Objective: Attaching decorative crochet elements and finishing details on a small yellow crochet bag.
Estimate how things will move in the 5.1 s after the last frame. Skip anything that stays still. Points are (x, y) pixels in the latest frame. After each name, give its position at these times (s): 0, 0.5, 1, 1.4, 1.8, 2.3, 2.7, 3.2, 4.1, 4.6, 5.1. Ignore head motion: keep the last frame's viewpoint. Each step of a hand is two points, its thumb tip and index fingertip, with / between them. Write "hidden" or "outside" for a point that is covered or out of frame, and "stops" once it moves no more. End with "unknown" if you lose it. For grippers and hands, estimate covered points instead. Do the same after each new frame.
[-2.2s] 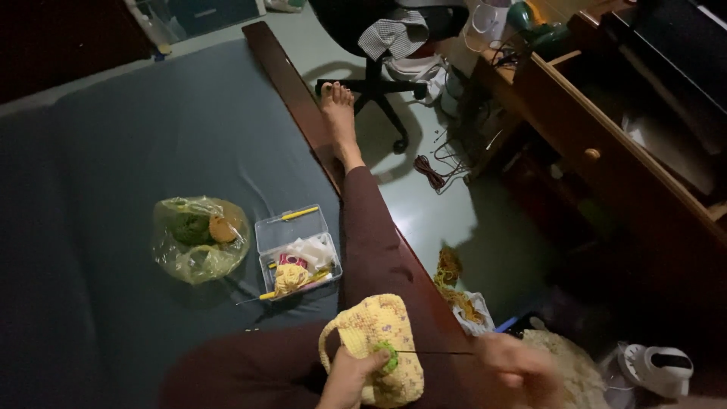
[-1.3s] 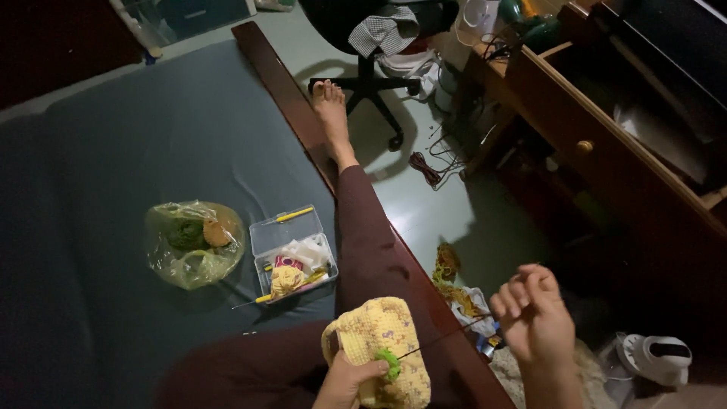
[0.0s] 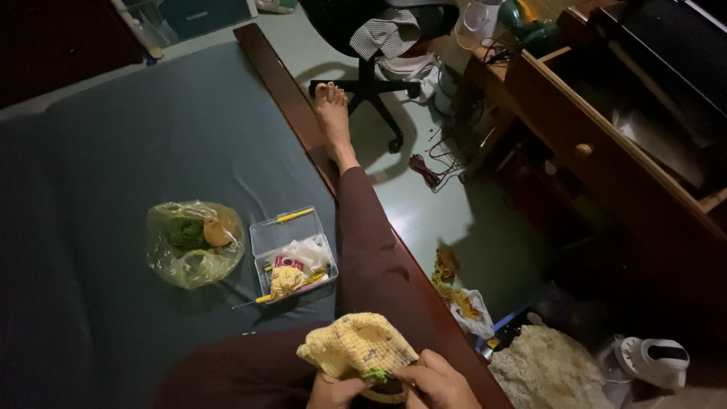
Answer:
small yellow crochet bag with green flower: (359, 351) (361, 345) (369, 339) (370, 339) (370, 340) (370, 341) (374, 342) (376, 344) (381, 331) (389, 327) (411, 354)
needle with dark yarn: (392, 374) (393, 364) (400, 353) (400, 350) (401, 353) (397, 361) (402, 363) (407, 363) (399, 355) (422, 329) (448, 301)
left hand: (368, 385)/(365, 350) (370, 379)/(368, 347) (363, 347)/(371, 335) (372, 361)/(375, 335) (379, 367)/(379, 338) (370, 362)/(372, 338) (376, 370)/(379, 342) (381, 373)/(383, 346) (388, 361)/(388, 348) (396, 355)/(406, 335) (399, 369)/(415, 356)
right hand: (409, 387)/(399, 379) (408, 378)/(398, 369) (406, 358)/(403, 357) (407, 356)/(403, 356) (409, 358)/(406, 357) (405, 368)/(397, 361) (409, 367)/(402, 363) (410, 366)/(405, 364) (410, 362)/(403, 348) (409, 348)/(406, 344) (470, 241)/(465, 250)

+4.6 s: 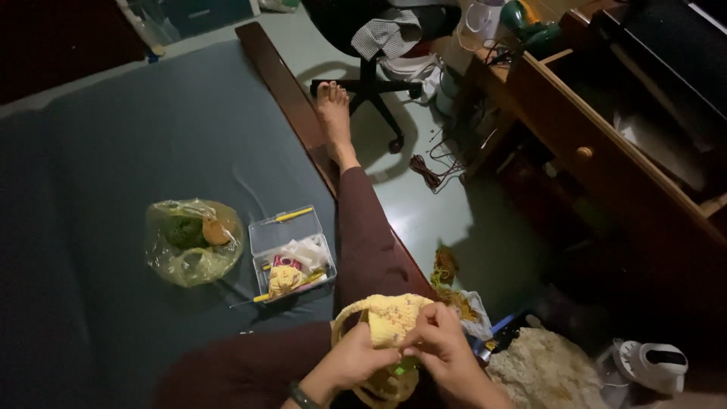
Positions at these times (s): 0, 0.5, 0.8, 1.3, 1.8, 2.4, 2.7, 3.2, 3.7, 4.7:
small yellow crochet bag with green flower: (387, 329) (410, 356) (412, 357) (399, 327) (387, 334) (378, 339) (385, 341) (387, 339) (390, 344) (388, 358)
needle with dark yarn: (420, 331) (445, 303) (452, 299) (424, 328) (403, 344) (392, 351) (392, 357) (405, 343) (406, 352) (399, 374)
left hand: (394, 357)/(404, 338) (397, 371)/(413, 359) (397, 371)/(407, 365) (398, 311)/(402, 298) (369, 352)/(369, 307) (367, 365)/(370, 357) (370, 370)/(377, 362) (379, 349)/(370, 305) (381, 362)/(380, 341) (378, 378)/(386, 360)
right hand: (407, 351)/(404, 347) (467, 243)/(462, 252) (467, 242)/(466, 249) (432, 343)/(425, 329) (396, 383)/(387, 369) (394, 375)/(386, 362) (396, 379)/(386, 361) (403, 359)/(412, 342) (414, 381)/(408, 361) (406, 375)/(403, 374)

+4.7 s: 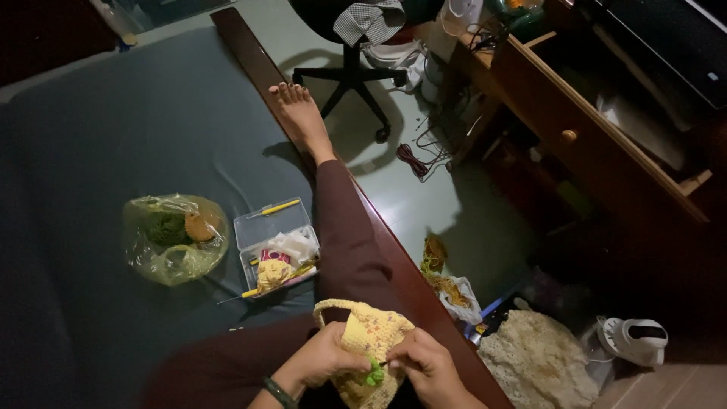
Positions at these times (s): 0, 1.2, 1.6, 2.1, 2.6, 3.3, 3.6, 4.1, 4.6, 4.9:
needle with dark yarn: (386, 362) (386, 362) (388, 365) (404, 359) (427, 350) (435, 334) (397, 362) (389, 364) (389, 377) (388, 378)
left hand: (365, 366)/(373, 349) (367, 364)/(373, 349) (369, 366)/(376, 350) (376, 357)/(378, 338) (371, 359)/(374, 338) (363, 364)/(370, 334) (365, 367)/(373, 336) (368, 371)/(373, 333) (366, 376)/(378, 339) (362, 377)/(380, 336)
right hand: (393, 363)/(390, 362) (405, 368)/(390, 362) (396, 368)/(392, 367) (384, 369)/(376, 359) (445, 363)/(440, 360) (452, 310)/(444, 307) (419, 357)/(414, 356) (404, 368)/(394, 355) (394, 367)/(394, 371) (408, 361)/(392, 363)

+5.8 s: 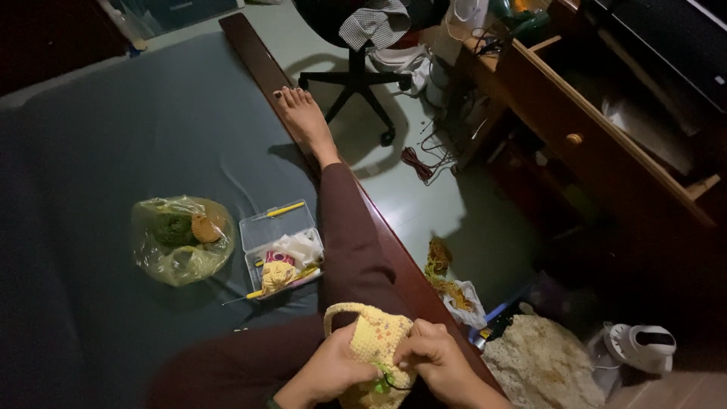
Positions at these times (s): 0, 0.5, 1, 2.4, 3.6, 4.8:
needle with dark yarn: (396, 379) (391, 360) (416, 355) (393, 359) (396, 359) (409, 363)
left hand: (373, 375)/(387, 337) (373, 363)/(380, 326) (372, 366)/(374, 330) (371, 345)/(376, 332) (370, 366)/(383, 329) (385, 374)/(399, 338)
right hand: (407, 366)/(398, 367) (398, 373)/(391, 355) (447, 356)/(446, 354) (415, 361)/(404, 358) (407, 363)/(398, 360) (414, 367)/(407, 364)

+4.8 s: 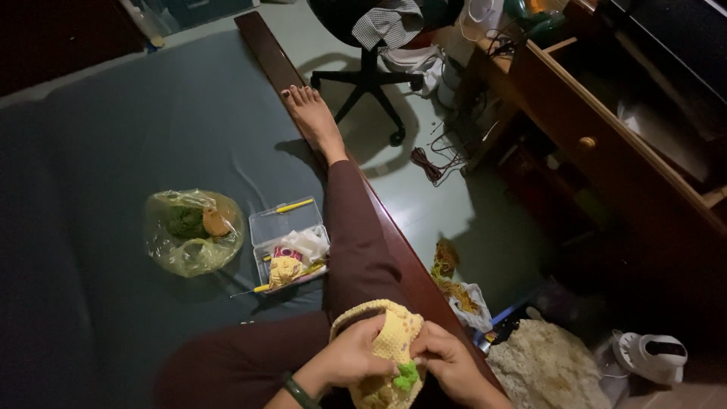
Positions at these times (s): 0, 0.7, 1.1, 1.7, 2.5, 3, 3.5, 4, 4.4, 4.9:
small yellow crochet bag with green flower: (389, 350) (392, 352) (389, 352) (387, 350) (385, 336) (384, 333) (383, 331) (381, 324) (367, 310) (367, 305)
needle with dark yarn: (415, 361) hidden hidden hidden (403, 336) (400, 336) (392, 344) (394, 343) (380, 320) (379, 319)
left hand: (390, 371)/(405, 336) (392, 376)/(408, 343) (393, 381)/(399, 338) (393, 380)/(400, 335) (391, 359)/(383, 324) (389, 357)/(377, 315) (383, 352)/(378, 309) (376, 338)/(374, 309) (339, 320)/(363, 299) (340, 327)/(358, 306)
right hand: (419, 365)/(412, 363) (413, 372)/(412, 370) (412, 369)/(409, 366) (413, 367)/(405, 364) (404, 365)/(404, 343) (399, 371)/(389, 361) (406, 362)/(402, 368) (420, 366)/(416, 349) (389, 327)/(386, 308) (391, 327)/(387, 295)

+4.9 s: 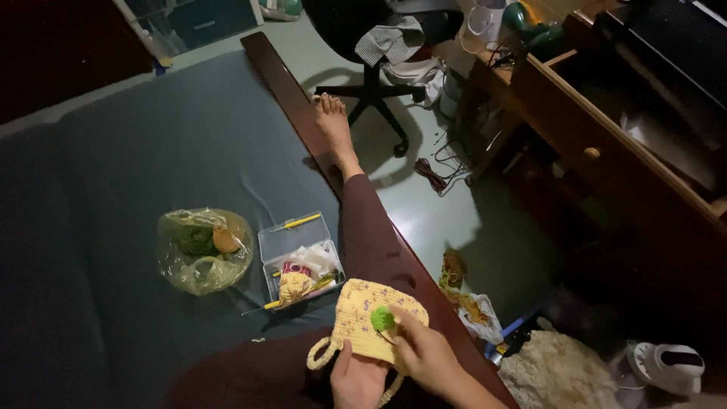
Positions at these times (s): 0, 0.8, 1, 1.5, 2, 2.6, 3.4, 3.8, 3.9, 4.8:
needle with dark yarn: (389, 335) (398, 353) (399, 338) (389, 332) (389, 332) (388, 332) (385, 333) (388, 335) (388, 335) hidden
left hand: (350, 344)/(367, 322) (376, 327)/(384, 312) (369, 328)/(374, 312) (368, 335)/(371, 319) (367, 338)/(371, 322) (366, 337)/(369, 319) (367, 324)/(369, 311) (373, 325)/(373, 313) (377, 326)/(374, 312) (379, 327)/(376, 310)
right hand: (401, 344)/(396, 311) (412, 366)/(406, 360) (412, 364)/(405, 361) (396, 348)/(389, 344) (396, 349)/(390, 348) (394, 348)/(389, 347) stops

